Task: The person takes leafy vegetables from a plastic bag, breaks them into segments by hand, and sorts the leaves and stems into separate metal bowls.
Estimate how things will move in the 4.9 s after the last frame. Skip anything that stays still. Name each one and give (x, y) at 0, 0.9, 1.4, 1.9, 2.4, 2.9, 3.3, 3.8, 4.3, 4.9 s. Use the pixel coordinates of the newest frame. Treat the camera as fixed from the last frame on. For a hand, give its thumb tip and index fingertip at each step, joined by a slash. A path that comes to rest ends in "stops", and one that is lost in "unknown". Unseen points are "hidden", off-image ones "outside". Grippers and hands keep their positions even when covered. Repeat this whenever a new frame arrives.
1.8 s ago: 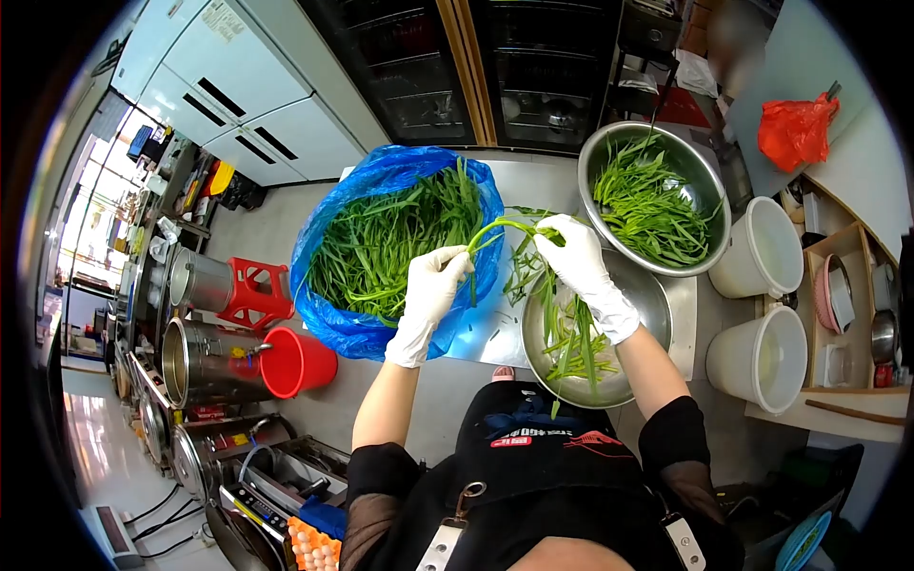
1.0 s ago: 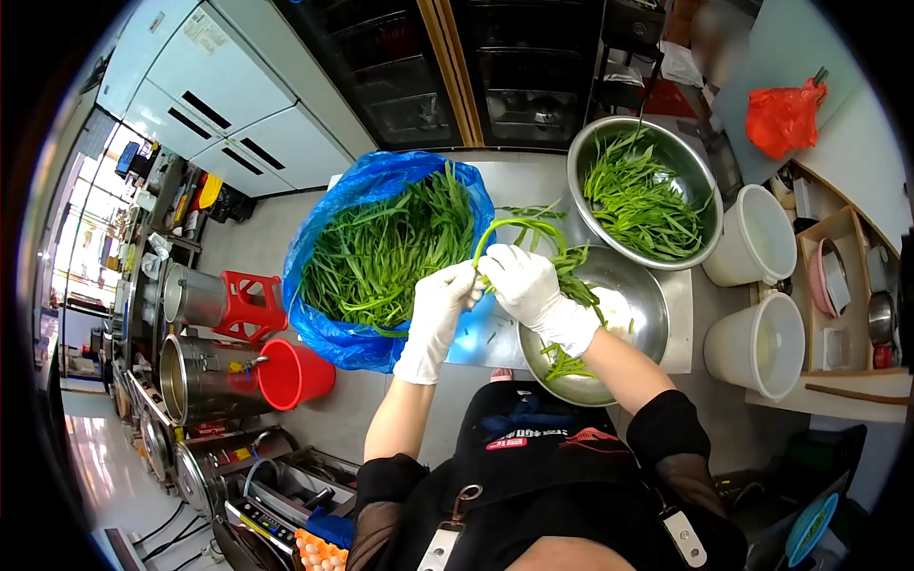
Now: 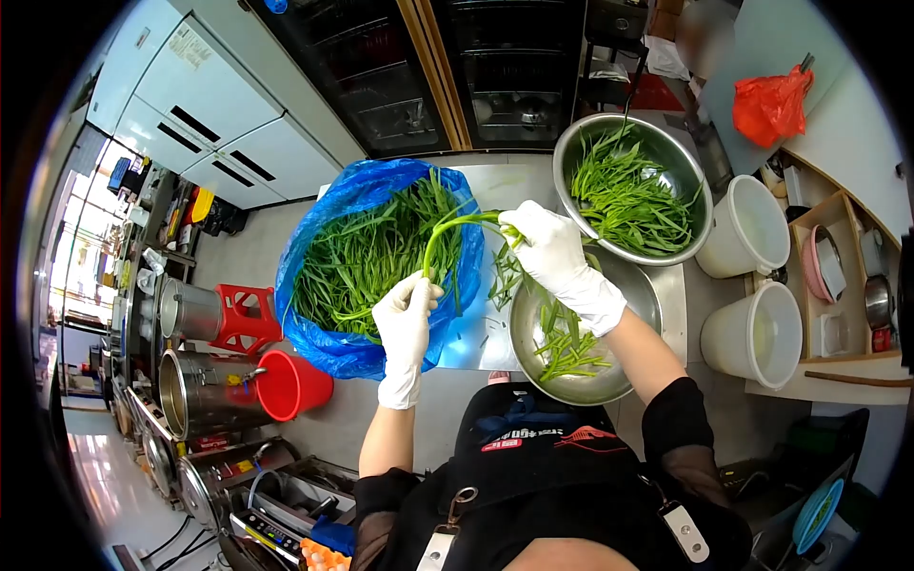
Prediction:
bunch of plucked green leaves: (566, 271) (561, 283) (556, 324) (654, 303) (596, 330) (510, 346) (537, 339) (570, 317) (590, 311) (609, 289)
curved water spinach stalk: (464, 220) (495, 269) (507, 307) hidden hidden hidden hidden hidden hidden hidden
branching water spinach stalk: hidden hidden hidden hidden (367, 288) (467, 242) (462, 256) (509, 231) (508, 244) (533, 212)
left hand: (425, 280)/(431, 273) (458, 303)/(464, 299) (495, 316)/(511, 305) (434, 308)/(432, 303) (348, 312)/(346, 305) (471, 296)/(471, 287) (440, 242)/(440, 248) (467, 270)/(464, 257) (467, 239)/(471, 219) (449, 271)/(450, 263)
right hand: (510, 232)/(505, 221) (528, 230)/(531, 227) (521, 300)/(516, 290) (674, 239)/(665, 234) (578, 243)/(571, 244) (473, 266)/(476, 269) (480, 277)/(490, 269) (524, 244)/(529, 237) (517, 261)/(519, 251) (544, 230)/(548, 231)

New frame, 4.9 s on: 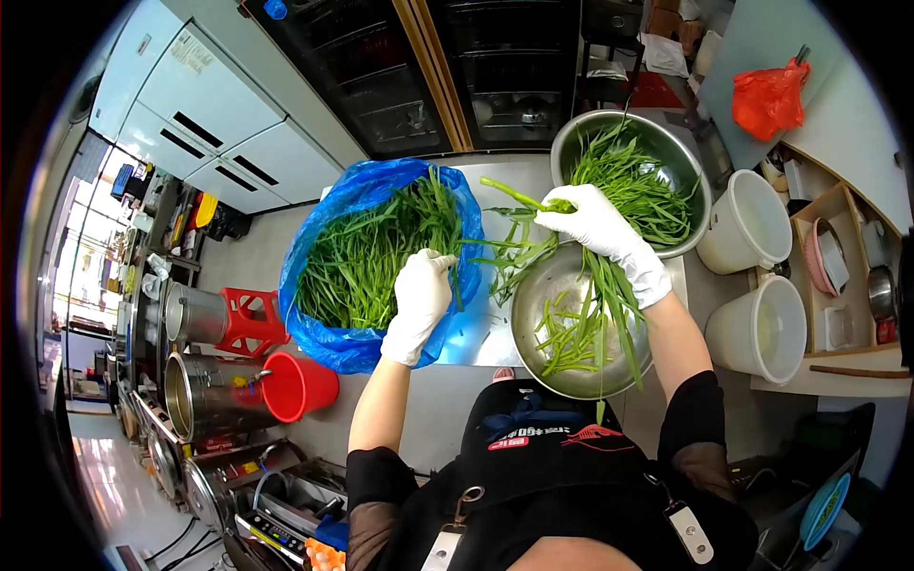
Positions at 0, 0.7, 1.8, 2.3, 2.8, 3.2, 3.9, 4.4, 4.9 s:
bunch of plucked green leaves: (606, 278) (571, 300) (541, 315) (550, 325) (545, 322) (542, 323) (545, 314) stops
branching water spinach stalk: (528, 204) (481, 221) (477, 240) (481, 251) (482, 247) (491, 245) (505, 225) stops
left hand: (449, 265)/(449, 258) (415, 237)/(417, 225) (420, 238)/(422, 224) (422, 238)/(426, 225) (431, 243)/(427, 236) (448, 243)/(445, 237) (469, 314)/(463, 317) (473, 306)/(468, 299) (483, 303)/(488, 302)
right hand: (539, 221)/(544, 223) (522, 232)/(520, 225) (496, 257)/(488, 266) (499, 272)/(495, 274) (499, 264)/(500, 264) (503, 261)/(500, 261) (518, 241)/(514, 239) (512, 244)/(507, 243) (518, 247)/(513, 248)

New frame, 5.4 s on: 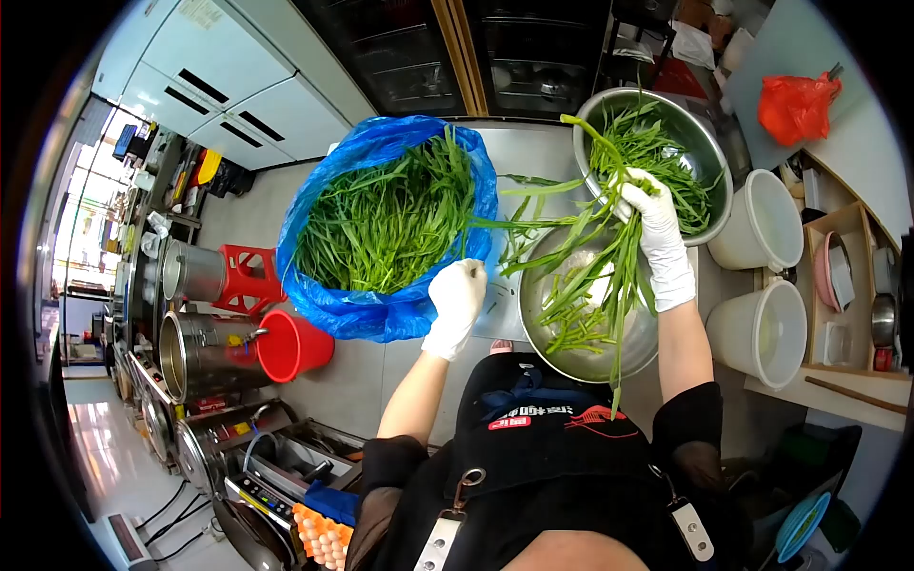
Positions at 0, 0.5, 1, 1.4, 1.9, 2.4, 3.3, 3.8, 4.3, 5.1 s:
bunch of plucked green leaves: (623, 264) (624, 279) (580, 284) (592, 243) (590, 280) (736, 113) (652, 156) stops
branching water spinach stalk: (611, 154) (591, 187) (536, 212) (505, 234) (551, 236) (578, 310) hidden hidden hidden hidden
left hand: (480, 267)/(476, 265) (449, 227)/(448, 214) (486, 231)/(488, 219) (492, 236)/(491, 236) (539, 236)/(549, 239) (579, 317)/(583, 309) (379, 274)/(371, 262) (387, 259)/(350, 246) (387, 288)/(382, 288) (352, 249)/(353, 256)
right hand: (621, 185)/(615, 182) (604, 208)/(598, 203) (557, 215)/(555, 213) (510, 242)/(505, 231) (573, 211)/(573, 204) (689, 112)/(679, 96) (557, 183)/(547, 160) (427, 270)/(423, 263) (448, 316)/(433, 300) (433, 282)/(431, 254)

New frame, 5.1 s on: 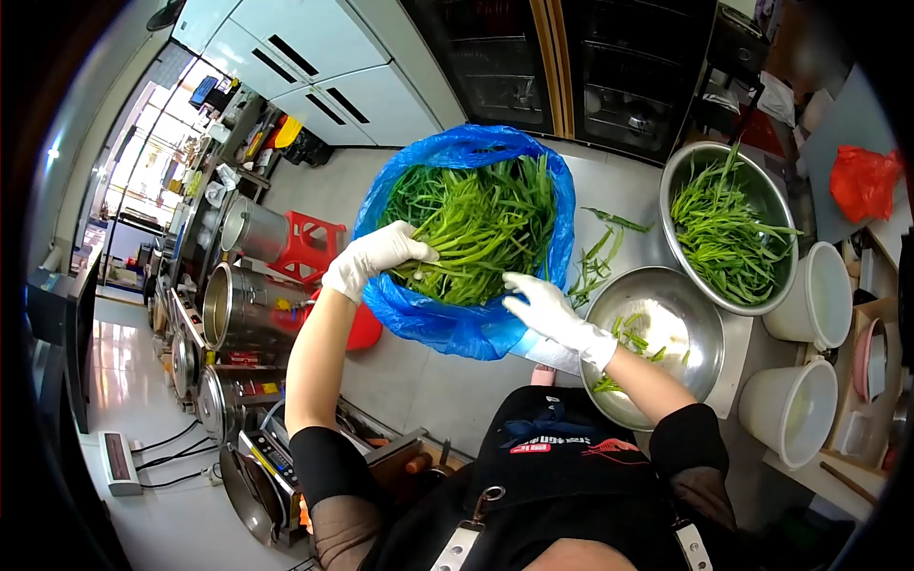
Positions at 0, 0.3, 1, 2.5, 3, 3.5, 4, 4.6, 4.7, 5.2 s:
large bundle of water spinach: (478, 233) (477, 227) (493, 226) stops
long leafy water spinach stalk: hidden hidden hidden (447, 228) (458, 235) (565, 189) (633, 180) (690, 222) (694, 237) (636, 257)
left hand: (436, 257)/(434, 262) (440, 267)/(456, 263) (424, 258)/(415, 249) (395, 241)/(384, 222) (413, 217)/(417, 218) (487, 254)/(491, 255) (559, 286)/(558, 254) (545, 273)/(544, 273) (527, 277)/(528, 273) (562, 225)/(560, 214)
right hand: (506, 304)/(508, 275) (520, 238)/(491, 262) (498, 256)/(500, 267) (528, 268)/(532, 262) (488, 242)/(484, 217) (570, 196)/(569, 189) (665, 165)/(648, 158) (748, 149)/(726, 140) (735, 159)/(714, 161) (602, 242)/(596, 241)

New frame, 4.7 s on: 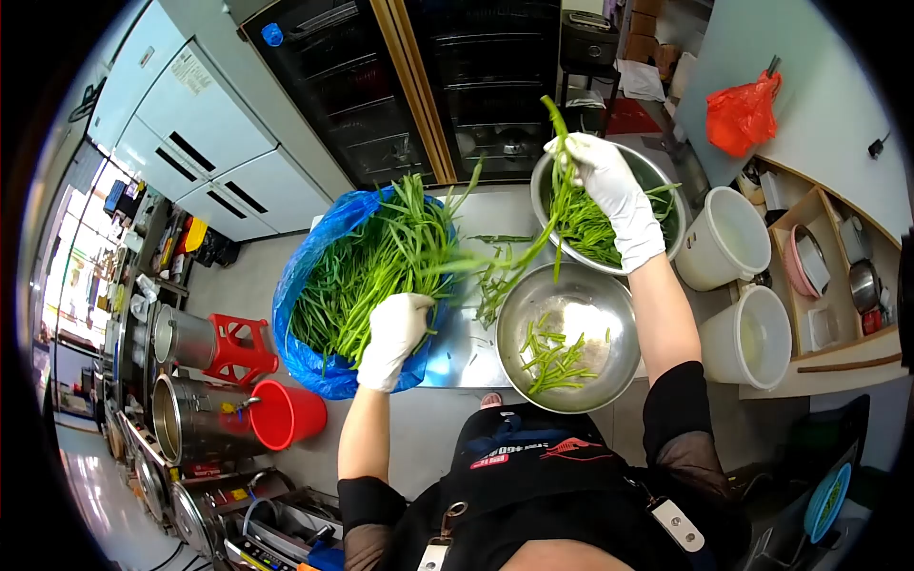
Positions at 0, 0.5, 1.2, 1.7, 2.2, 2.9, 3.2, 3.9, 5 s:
long leafy water spinach stalk: (551, 217) (505, 252) (473, 258) (458, 230) (452, 263) (449, 302) (439, 300) (424, 296) (459, 315)
left hand: (427, 306)/(427, 302) (433, 245)/(431, 238) (421, 290)/(428, 295) (411, 294)/(419, 290) (386, 325)/(396, 323) (410, 343)/(410, 330) (405, 349)/(404, 337) (368, 358)/(371, 351) (424, 350)/(438, 349)
right hand: (566, 140)/(550, 149) (472, 249)/(470, 252) (443, 297)/(423, 283) (432, 302)/(435, 305) (517, 259)/(512, 252) (460, 312)/(451, 296) (444, 310)/(440, 300) (472, 269)/(469, 265) (465, 321)/(463, 317)

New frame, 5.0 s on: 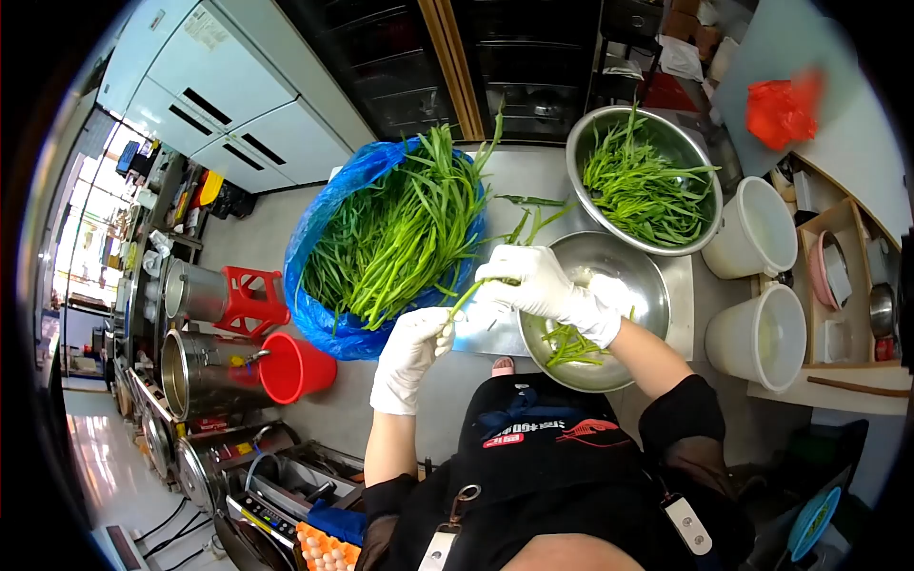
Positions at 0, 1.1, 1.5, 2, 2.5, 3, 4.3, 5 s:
long leafy water spinach stalk: (486, 281) (631, 277) (584, 280) (578, 286) (546, 302) (468, 319) (477, 313) (514, 292)
thick water spinach stalk: hidden (402, 264) (405, 272) (339, 219) (326, 247) (358, 251) (376, 240) (377, 247)
left hand: (444, 316)/(459, 315) (474, 303)/(473, 294) (380, 310)/(369, 302) (295, 274)/(291, 267) (318, 325)/(326, 319) (364, 327)/(360, 310) (401, 301)/(397, 285) (409, 306)/(391, 278)
right hand: (491, 288)/(490, 283) (655, 223)/(646, 222) (597, 223)/(587, 224) (586, 233)/(579, 235) (525, 252)/(517, 261) (409, 316)/(399, 308) (414, 309)/(421, 302) (427, 308)/(413, 301)

